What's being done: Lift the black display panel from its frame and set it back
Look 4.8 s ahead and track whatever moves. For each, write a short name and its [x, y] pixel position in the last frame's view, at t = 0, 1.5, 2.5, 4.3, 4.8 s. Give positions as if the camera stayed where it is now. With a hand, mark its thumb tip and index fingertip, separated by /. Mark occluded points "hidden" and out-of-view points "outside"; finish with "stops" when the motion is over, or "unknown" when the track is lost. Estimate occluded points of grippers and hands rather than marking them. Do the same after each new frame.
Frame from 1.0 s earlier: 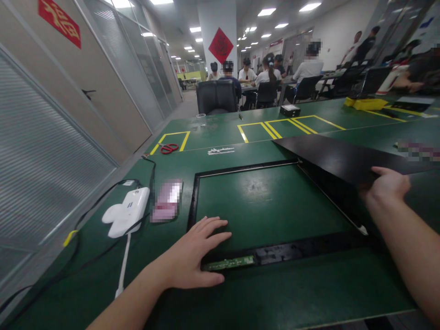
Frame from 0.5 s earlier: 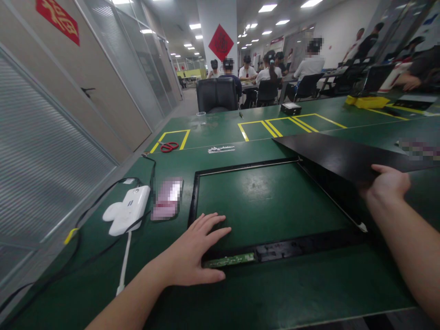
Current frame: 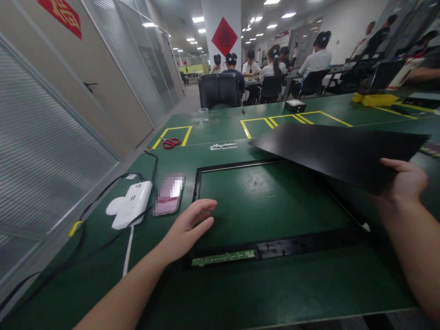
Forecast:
black display panel: [342, 154] [270, 183] [270, 193] [269, 193] [269, 197]
left hand: [213, 217]/[218, 205] [205, 212]/[198, 201] [210, 217]/[201, 191] [205, 218]/[201, 192] [207, 218]/[203, 196]
right hand: [378, 162]/[387, 158] [331, 168]/[325, 165] [318, 179]/[316, 174] [312, 182]/[314, 169] [309, 182]/[313, 173]

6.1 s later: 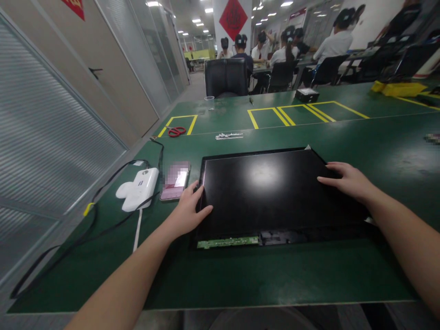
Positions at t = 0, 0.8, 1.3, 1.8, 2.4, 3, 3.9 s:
left hand: [211, 206]/[207, 186] [209, 206]/[206, 186] [210, 204]/[207, 188] [201, 199]/[204, 183] [196, 191]/[192, 170] [207, 186]/[200, 176] [209, 194]/[208, 174]
right hand: [315, 178]/[322, 171] [319, 176]/[319, 170] [322, 176]/[319, 171] [332, 173]/[328, 170] [325, 176]/[322, 173] stops

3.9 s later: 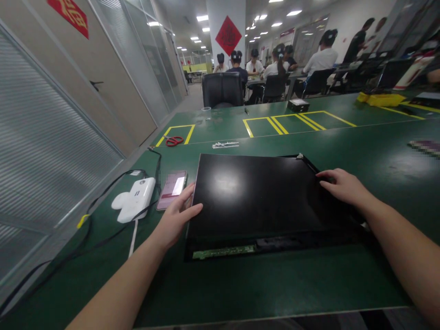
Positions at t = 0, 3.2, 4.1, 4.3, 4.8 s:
black display panel: [263, 194] [354, 158] hidden hidden [283, 171]
left hand: [205, 203]/[204, 183] [216, 225]/[222, 209] [217, 224]/[223, 209] [215, 218]/[221, 205] [193, 188]/[201, 186]
right hand: [319, 181]/[315, 178] [370, 168]/[384, 165] unknown

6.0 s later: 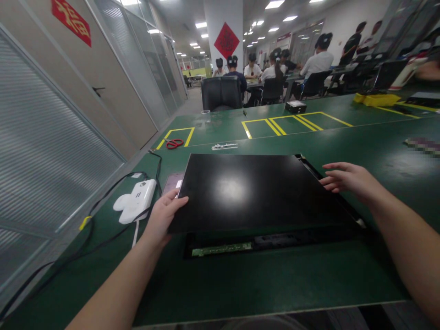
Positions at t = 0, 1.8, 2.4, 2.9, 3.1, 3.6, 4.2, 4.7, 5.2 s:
black display panel: [252, 191] [263, 194] [263, 194] [263, 194] [262, 194] [262, 194] [266, 197] stops
left hand: [193, 199]/[191, 191] [208, 203]/[202, 188] [208, 203]/[199, 189] [209, 204]/[201, 188] [209, 204]/[200, 189] [206, 204]/[201, 189] [206, 211]/[204, 197] [205, 211]/[203, 198] [204, 212]/[204, 194]
right hand: [324, 175]/[322, 169] [325, 176]/[324, 177] stops

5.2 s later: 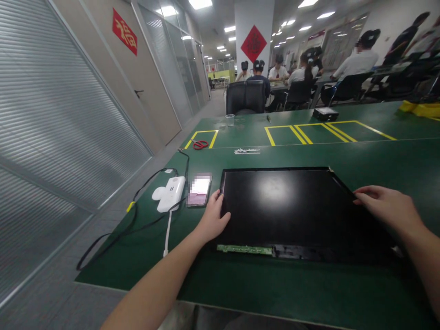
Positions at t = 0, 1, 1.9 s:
left hand: [228, 212]/[228, 195] [205, 220]/[206, 207] [209, 224]/[213, 215]
right hand: [358, 193]/[353, 196] [364, 202]/[356, 200] [370, 203]/[363, 196]

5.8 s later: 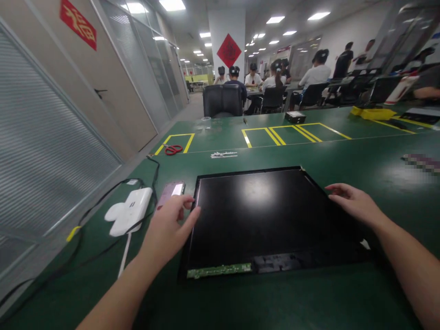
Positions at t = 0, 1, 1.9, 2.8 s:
black display panel: [260, 214] [263, 208] [254, 209] [256, 202]

